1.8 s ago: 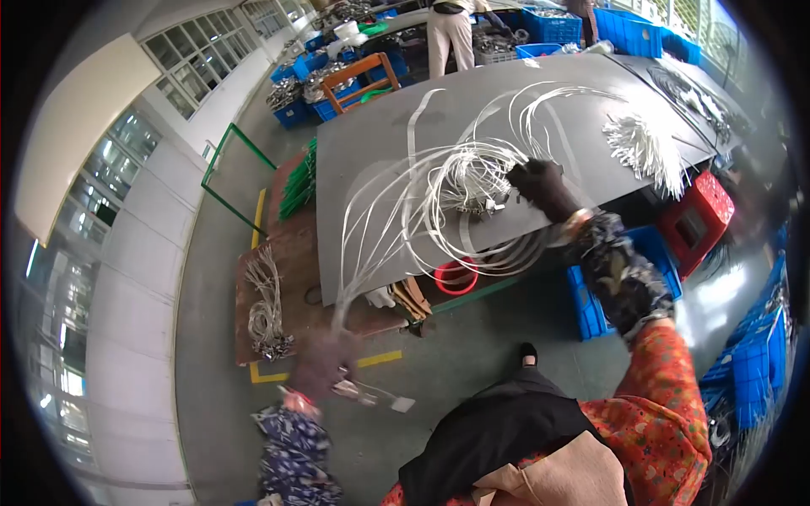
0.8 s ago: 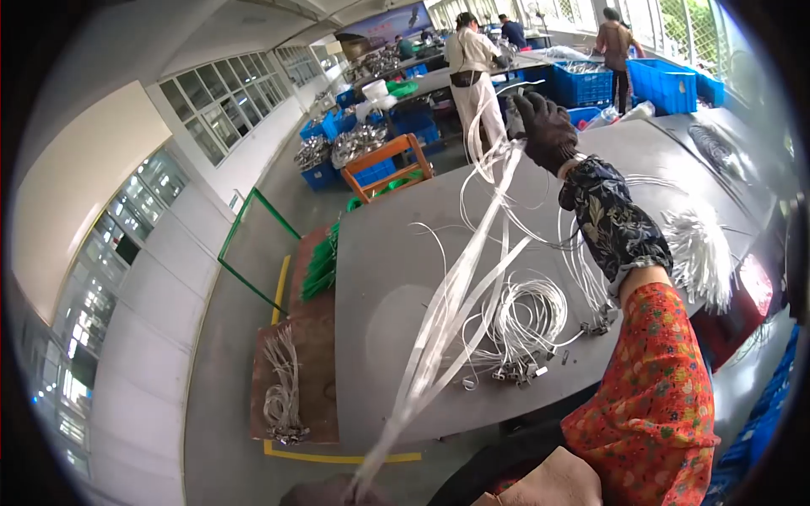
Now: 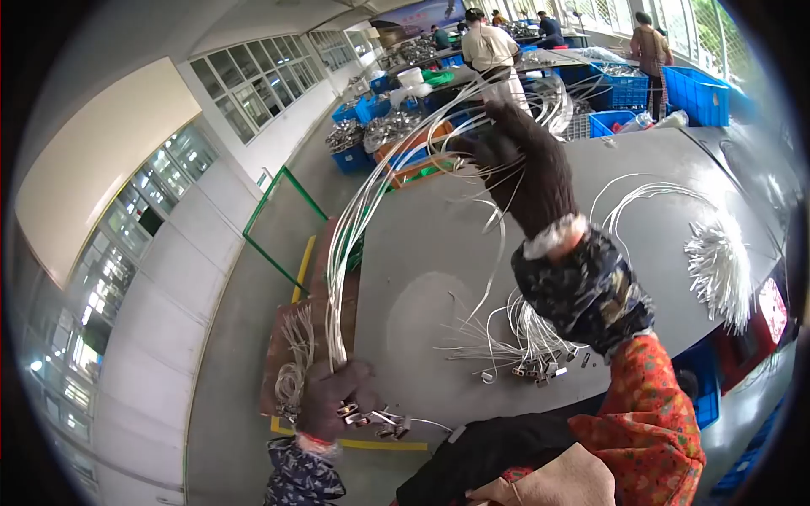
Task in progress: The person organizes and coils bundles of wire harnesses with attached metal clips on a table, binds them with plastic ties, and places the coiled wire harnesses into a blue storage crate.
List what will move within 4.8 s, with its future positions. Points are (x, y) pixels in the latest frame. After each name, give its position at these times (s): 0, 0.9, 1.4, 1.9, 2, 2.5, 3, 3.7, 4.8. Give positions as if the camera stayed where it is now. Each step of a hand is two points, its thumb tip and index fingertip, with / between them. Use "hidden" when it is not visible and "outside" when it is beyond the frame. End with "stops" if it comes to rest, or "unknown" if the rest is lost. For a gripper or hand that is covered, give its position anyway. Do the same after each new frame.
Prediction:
long white wire bundle with metal clips: (380, 177) (355, 146) (351, 170) (383, 203) (388, 225) (351, 213) (360, 220) (387, 240) (391, 278)
left hand: (353, 366)/(360, 387) (267, 371)/(266, 367) (306, 363)/(301, 365) (228, 404)/(226, 406) (232, 419)/(229, 421) (317, 356)/(322, 361) (325, 344)/(332, 353) (400, 400)/(399, 395) (414, 335)/(435, 339)
right hand: (517, 117)/(484, 108) (516, 118)/(506, 120) (506, 109)/(487, 120) (530, 150)/(521, 141) (537, 129)/(533, 118) (462, 173)/(456, 154) (458, 315)/(453, 310) (408, 261)/(385, 254) (478, 241)/(463, 263)

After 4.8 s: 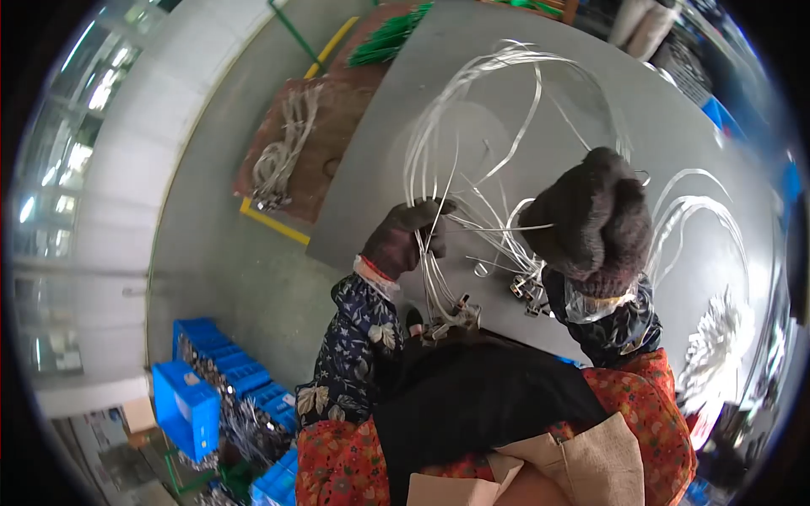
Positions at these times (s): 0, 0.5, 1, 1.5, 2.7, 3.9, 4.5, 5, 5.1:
long white wire bundle with metal clips: (437, 114) (453, 90) (434, 90) (417, 86) (424, 66) (431, 58) (415, 30) (381, 33) (377, 40)
single loose white wire: (487, 228) (543, 163) (457, 191) hidden (460, 139) (446, 175) (423, 130) stops
left hand: (430, 199)/(453, 209) (459, 249)/(465, 244) (431, 234)/(439, 236) (405, 233)/(419, 235) (402, 229)/(411, 225) (352, 165)/(369, 180) (349, 101)/(366, 108) (326, 132)/(337, 131) (325, 144)/(339, 147)
right hand: (647, 191)/(602, 206) (673, 151)/(646, 122) (481, 155)/(471, 156) (499, 119)/(488, 115) (551, 56)/(526, 48) (474, 320)/(476, 311) (504, 312)/(505, 300) (345, 294)/(345, 266) (356, 288)/(356, 276)

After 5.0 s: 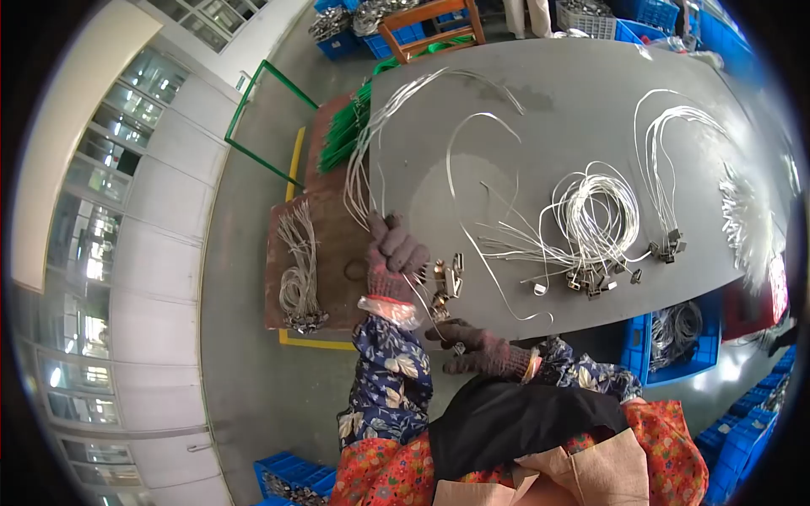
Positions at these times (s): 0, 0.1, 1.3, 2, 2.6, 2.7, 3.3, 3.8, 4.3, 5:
long white wire bundle with metal clips: (380, 120) (366, 132) (366, 147) (425, 213) (757, 116) (739, 121) (722, 113) (721, 112) (712, 117) (726, 114)
thin white wire bundle with metal clips: (658, 133) (658, 133) (658, 133) (658, 133) (658, 133) (658, 133) (683, 149) (686, 147) (687, 147) (684, 137)
left hand: (368, 227)/(381, 220) (368, 240)/(387, 234) (395, 416)/(395, 419) (303, 303)/(298, 302) (693, 179)/(689, 190) (684, 198)/(680, 205) (683, 211)/(678, 218) (677, 212)/(674, 218) (668, 211)/(667, 216) (680, 186)/(678, 192)
right hand: (447, 364)/(434, 340) (451, 356)/(444, 348) (401, 1)/outside unknown

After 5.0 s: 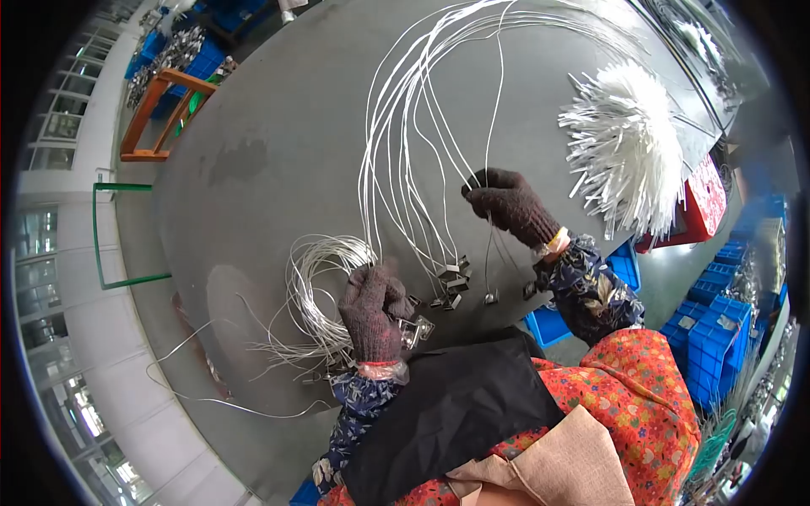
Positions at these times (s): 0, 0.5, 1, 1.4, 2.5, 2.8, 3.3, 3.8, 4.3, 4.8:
long white wire bundle with metal clips: (377, 133) (378, 127) (395, 131) (406, 95) (395, 104) stops
small white wire coil with metal clips: (329, 285) (329, 285) (329, 285) (329, 285) (312, 320) (257, 343) (271, 347) (285, 388) (328, 305) (353, 294)
looped white wire bundle with metal clips: hidden hidden hidden hidden hidden hidden hidden (304, 338) (247, 412) (229, 470)
left hand: (383, 266)/(390, 269) (393, 240)/(400, 242) (464, 240)/(440, 220) (304, 359)/(284, 351) (317, 343)/(268, 361) (257, 357)/(217, 350) (297, 373)/(244, 360) (298, 339)/(288, 327) (241, 379)/(244, 367) (203, 434)/(227, 439)
right hand: (471, 191)/(466, 193) (425, 167)/(427, 172) (424, 208)/(436, 150) (437, 179)/(441, 128) (320, 321)/(310, 302) (278, 353)/(260, 323) (282, 363)/(274, 322) (320, 424)/(296, 379) (357, 276)/(359, 275) (385, 262)/(379, 256)

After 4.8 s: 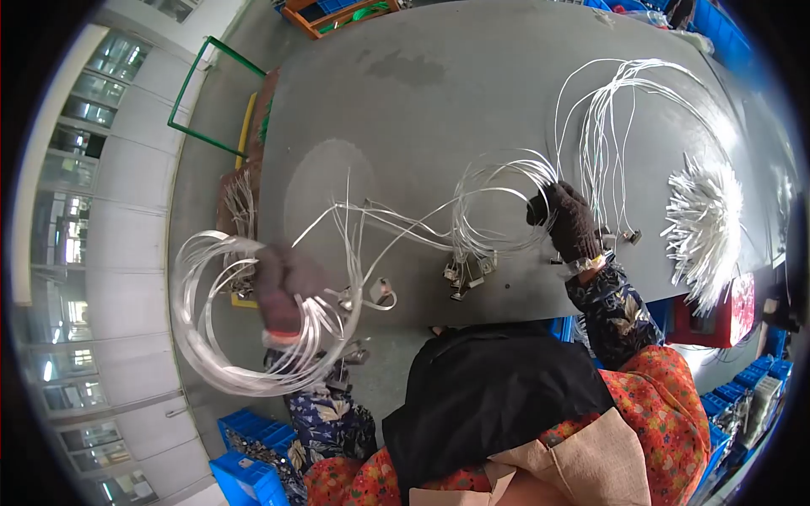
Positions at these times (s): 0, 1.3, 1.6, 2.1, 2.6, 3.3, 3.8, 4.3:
small white wire coil with metal clips: (506, 205) (454, 218) (468, 173) (488, 125) (463, 95) stops
looped white wire bundle with metal clips: (259, 316) (247, 354) (211, 405) (239, 378) (179, 345) (216, 334) (127, 423) (174, 311)
left hand: (260, 253)/(287, 276) (254, 285)/(274, 286) (189, 331)/(217, 324) (230, 358)/(239, 347) (188, 293)/(212, 294) (235, 303)/(252, 303) (120, 387)/(137, 405) (180, 317)/(177, 312)
right hand: (552, 190)/(539, 188) (472, 266)/(453, 215) (480, 145)/(479, 140) (502, 101)/(501, 90) (325, 236)/(269, 205) (288, 267)/(283, 246) (363, 185)/(367, 181) (196, 364)/(161, 301)

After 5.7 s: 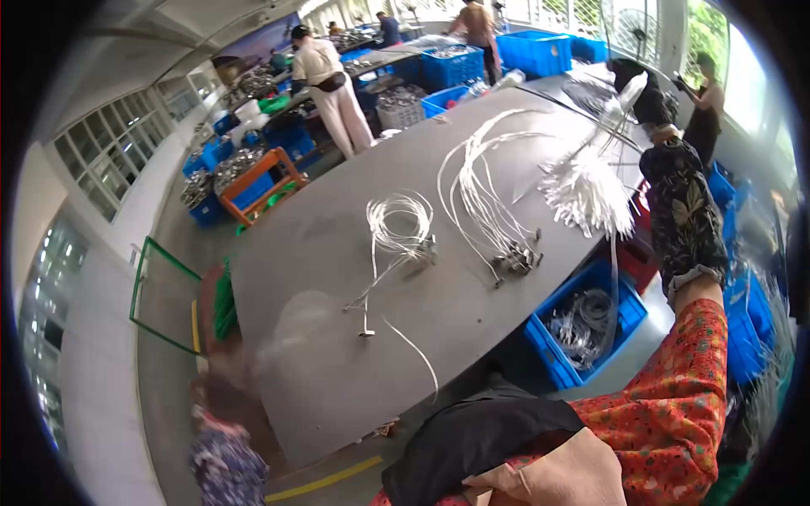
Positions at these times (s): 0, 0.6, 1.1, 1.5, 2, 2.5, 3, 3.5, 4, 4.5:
long white wire bundle with metal clips: (471, 171) (471, 171) (471, 171) (471, 171) (471, 171) (471, 180) (466, 181) (476, 160) (476, 144) (463, 152)
looped white wire bundle with metal clips: (595, 133) (375, 99) (468, 173) (467, 198) (467, 205) (475, 204) hidden hidden hidden hidden
left hand: (242, 366)/(233, 357) (354, 304)/(358, 303) (489, 225)/(490, 226) (484, 233)/(486, 234) (484, 234)/(486, 237) (496, 243)/(498, 245) (483, 241)/(462, 245) (500, 226)/(491, 231) (441, 247)/(466, 234) (450, 252)/(466, 244)
right hand: (626, 81)/(617, 60) (626, 101)/(625, 95) (485, 211)/(483, 218) (480, 227)/(481, 229) (485, 229)/(481, 232) (505, 246)/(496, 241) (501, 210)/(507, 206) (484, 214)/(487, 215) (474, 187)/(469, 183) (468, 201)/(464, 201)

